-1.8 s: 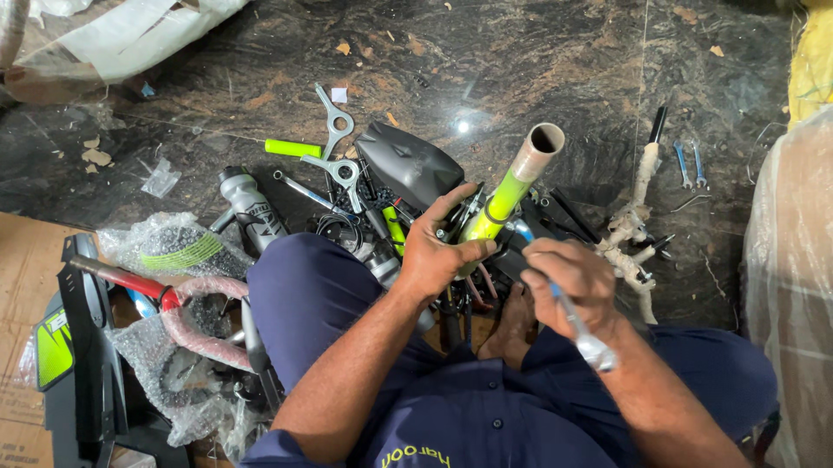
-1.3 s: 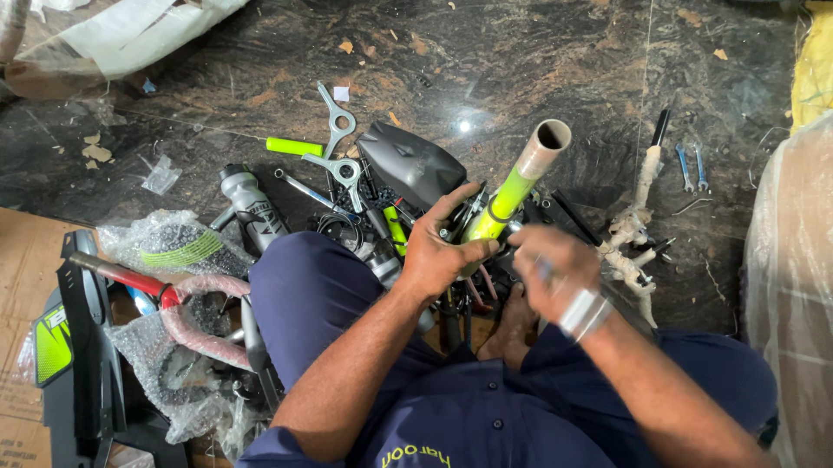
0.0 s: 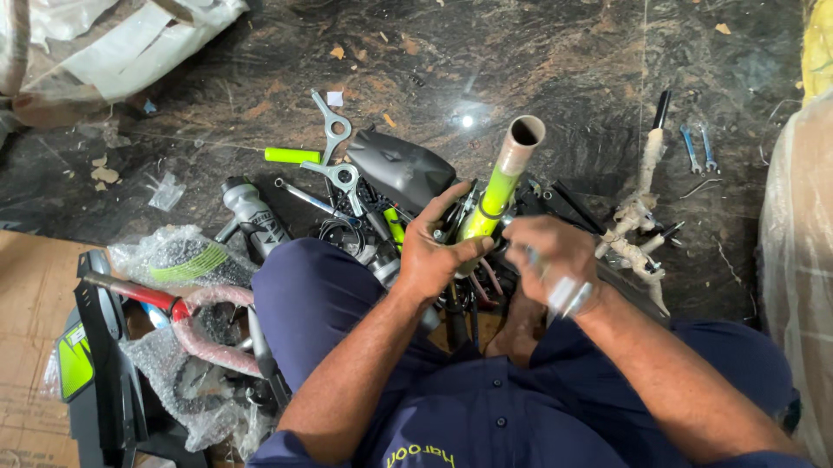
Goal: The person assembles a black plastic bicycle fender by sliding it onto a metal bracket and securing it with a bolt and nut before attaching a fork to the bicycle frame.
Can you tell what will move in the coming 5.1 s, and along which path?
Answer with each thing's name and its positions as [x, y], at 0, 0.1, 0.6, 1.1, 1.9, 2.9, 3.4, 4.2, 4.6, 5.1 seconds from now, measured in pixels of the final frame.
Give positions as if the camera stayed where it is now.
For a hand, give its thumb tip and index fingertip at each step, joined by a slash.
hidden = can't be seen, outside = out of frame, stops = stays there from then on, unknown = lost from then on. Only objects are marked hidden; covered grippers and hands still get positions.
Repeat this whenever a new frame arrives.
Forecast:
silver offset ring wrench: [538, 264] [584, 155] [583, 156] [571, 162] [588, 184] [587, 163] [574, 164] [578, 213] [546, 240] [573, 164]
right hand: [502, 248]/[520, 242] [552, 182]/[549, 191] [552, 182]/[549, 189] [561, 168]/[550, 180] [546, 209]/[541, 211] [563, 182]/[557, 190] [565, 171]/[553, 181] [532, 220]/[531, 217] [536, 226]/[544, 230] [563, 164]/[553, 179]

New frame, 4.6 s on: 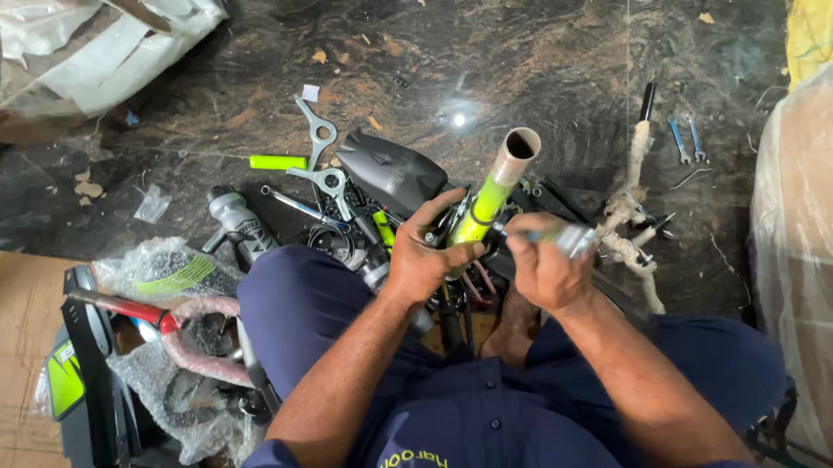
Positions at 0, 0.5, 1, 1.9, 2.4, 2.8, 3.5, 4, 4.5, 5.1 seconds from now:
silver offset ring wrench: [538, 235] [563, 158] [577, 162] [557, 244] [553, 250] [559, 165] [586, 168] [517, 290] [578, 200] [544, 244]
right hand: [526, 223]/[535, 226] [553, 158]/[543, 173] [551, 183]/[548, 192] [503, 238]/[512, 239] [552, 261]/[517, 241] [557, 164]/[542, 180] [560, 183]/[547, 193] [503, 251]/[514, 244] [551, 200]/[543, 202] [532, 228]/[537, 230]

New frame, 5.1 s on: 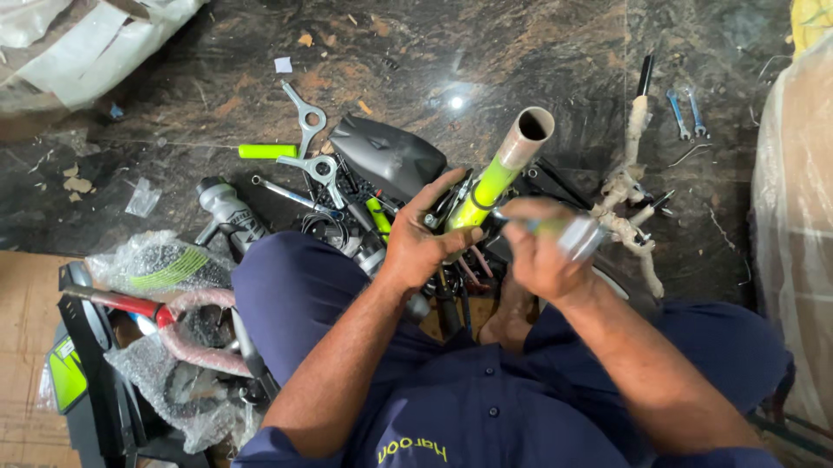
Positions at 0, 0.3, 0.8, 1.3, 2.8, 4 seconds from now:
silver offset ring wrench: [541, 227] [570, 152] [570, 152] [578, 151] [564, 151] [602, 193]
neon green bicycle fork with black fender: [469, 216] [466, 217] [465, 220] [461, 213] [465, 219] [485, 212]
right hand: [528, 211]/[534, 213] [555, 152]/[538, 162] [554, 153]/[536, 158] [553, 165]/[540, 174] [560, 151]/[546, 159] [593, 194]/[589, 185]

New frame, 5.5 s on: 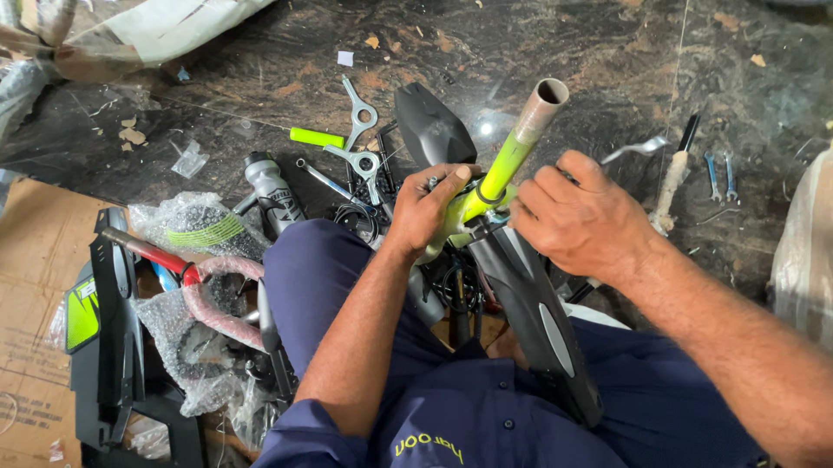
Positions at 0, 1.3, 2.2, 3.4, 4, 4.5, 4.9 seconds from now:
silver offset ring wrench: [575, 179] [593, 202] [597, 217] [600, 222] [612, 220] [616, 217] [651, 186]
neon green bicycle fork with black fender: [474, 211] [487, 223] [491, 227] [488, 234] [503, 236] [502, 227] [628, 188]
left hand: [463, 172]/[477, 173] [473, 194]/[485, 187] [474, 201]/[488, 191] [473, 208]/[487, 197] [481, 207]/[492, 197] [479, 204]/[489, 193] [557, 189]/[552, 143]
right hand: [529, 212]/[532, 209] [529, 241]/[567, 230] [536, 252]/[567, 230] [539, 253]/[568, 233] [543, 258]/[581, 248] [550, 258]/[584, 235] [595, 189]/[616, 159]

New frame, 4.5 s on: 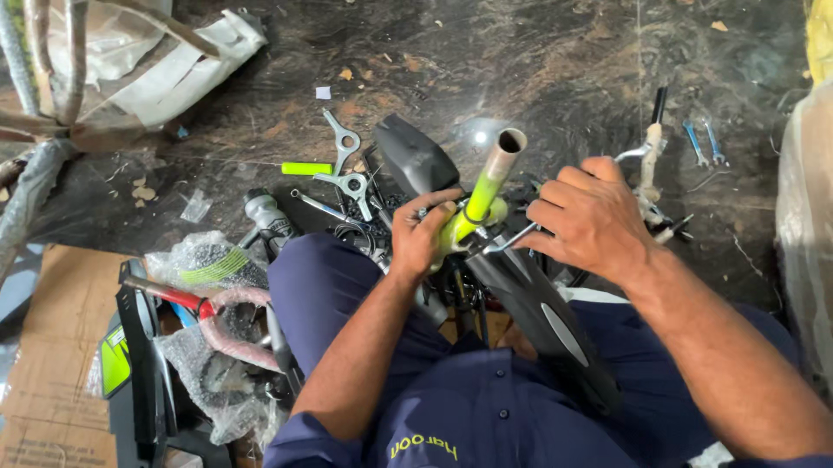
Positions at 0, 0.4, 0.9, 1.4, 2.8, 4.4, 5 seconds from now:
silver offset ring wrench: [568, 202] [584, 167] [592, 179] [562, 190] hidden hidden hidden
neon green bicycle fork with black fender: [463, 225] [528, 176] [586, 136] [564, 149] [549, 125] stops
red bicycle fork in bubble wrap: [223, 319] [223, 319] [223, 319] [223, 319] [208, 317] [518, 186] [473, 252]
left hand: [449, 208]/[459, 197] [502, 183]/[495, 142] [436, 209]/[425, 194] [430, 270]/[421, 241] [233, 327]/[194, 336] [243, 284]/[231, 283] [288, 366]/[282, 345]
right hand: [515, 249]/[542, 223] [533, 177]/[548, 147] [573, 181]/[569, 153] [544, 186]/[541, 181] [472, 268]/[476, 258] [509, 214]/[512, 198] [466, 280]/[444, 263]

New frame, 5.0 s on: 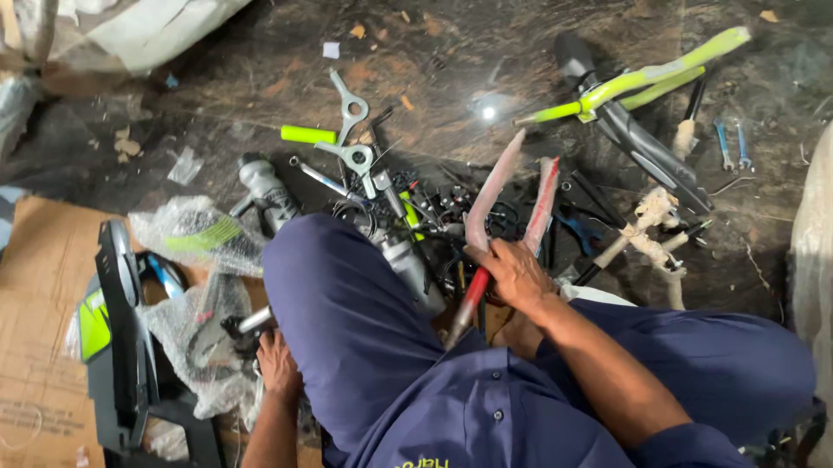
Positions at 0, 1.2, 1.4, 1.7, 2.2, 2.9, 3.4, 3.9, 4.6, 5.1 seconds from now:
red bicycle fork in bubble wrap: [502, 239] [567, 209] stops
black brake caliper with silver bolt: hidden [237, 314] [223, 320] [207, 322] [85, 341] [513, 226] [482, 232] [480, 234] stops
left hand: [300, 339]/[295, 317] [229, 340]/[239, 336] [200, 352]/[216, 341] [196, 345]/[206, 335] [88, 359]/[96, 364] [497, 215]/[497, 214] [484, 226]/[487, 229] [482, 229]/[482, 229] [481, 226]/[479, 229] [473, 214]/[478, 231]
right hand: [492, 267]/[469, 248] [468, 218]/[474, 201] [474, 212]/[479, 201] [512, 151]/[514, 143] [305, 370]/[284, 337] [533, 210]/[527, 212] [515, 241]/[515, 236] [516, 236]/[507, 237] [511, 239]/[499, 242] [514, 240]/[499, 235]

